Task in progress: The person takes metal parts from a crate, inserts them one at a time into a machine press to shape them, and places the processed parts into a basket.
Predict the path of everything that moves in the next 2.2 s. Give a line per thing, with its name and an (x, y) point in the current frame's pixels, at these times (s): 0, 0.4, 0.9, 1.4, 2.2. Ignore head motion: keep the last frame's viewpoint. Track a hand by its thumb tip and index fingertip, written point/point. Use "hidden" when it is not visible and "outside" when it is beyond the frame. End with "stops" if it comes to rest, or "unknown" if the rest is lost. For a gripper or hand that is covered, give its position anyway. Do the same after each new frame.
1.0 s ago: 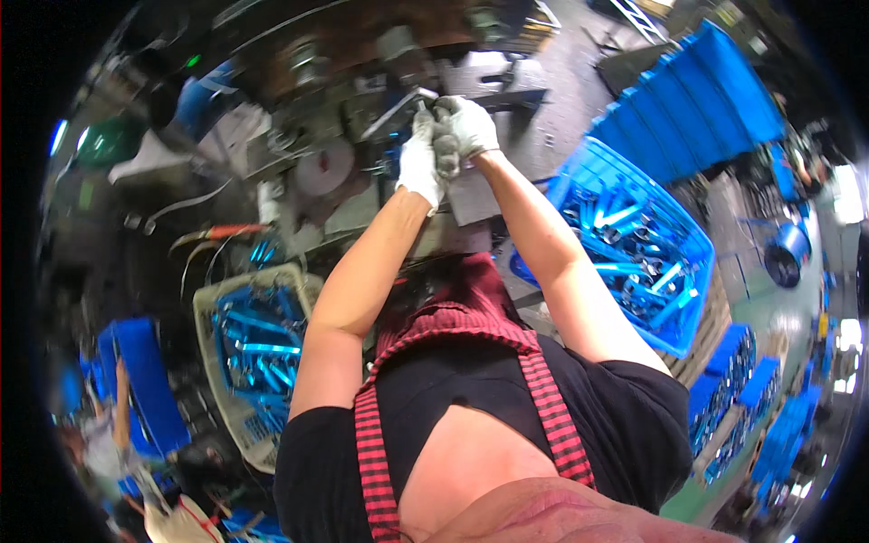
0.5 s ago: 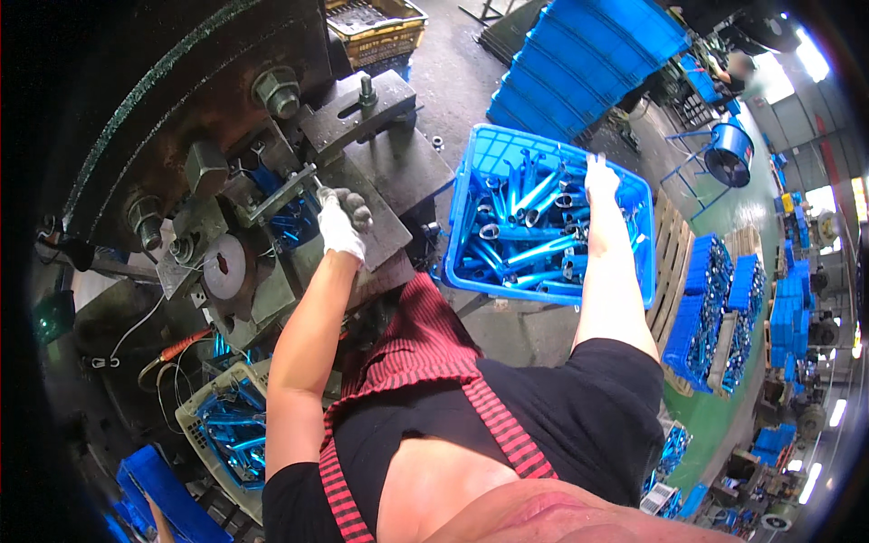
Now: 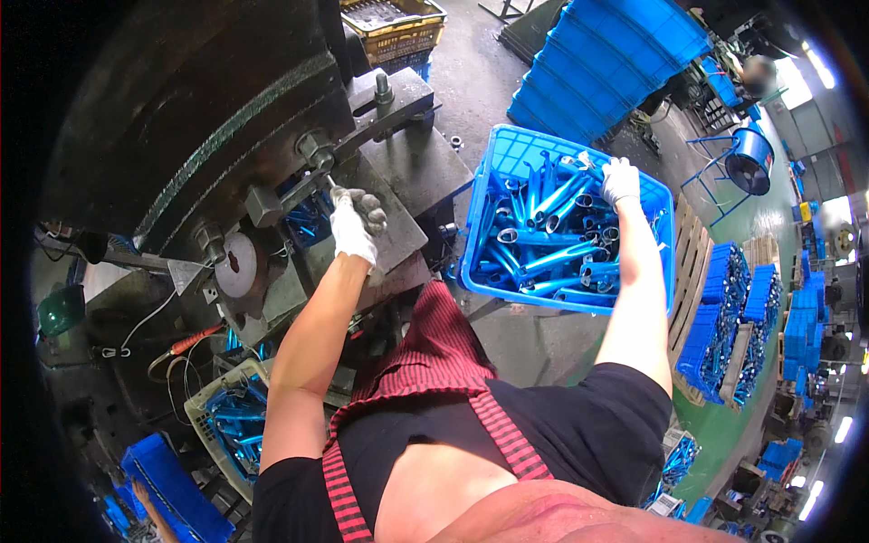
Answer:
blue metal tube part: (295, 175) (305, 172) (315, 168) hidden hidden
blue metal tube part: (592, 171) (565, 173) (365, 191) (302, 200) (280, 187)
steel clamp lever: (303, 189) (263, 206) (243, 236) (243, 236) (293, 196)
left hand: (341, 189)/(357, 193) (298, 193)/(320, 198) (329, 195)/(322, 197) (227, 288)/(246, 275) (341, 182)/(352, 191)
right hand: (608, 173)/(609, 172) (572, 181)/(578, 176) (344, 172)/(351, 166) (288, 175)/(301, 174) (480, 152)/(485, 151)

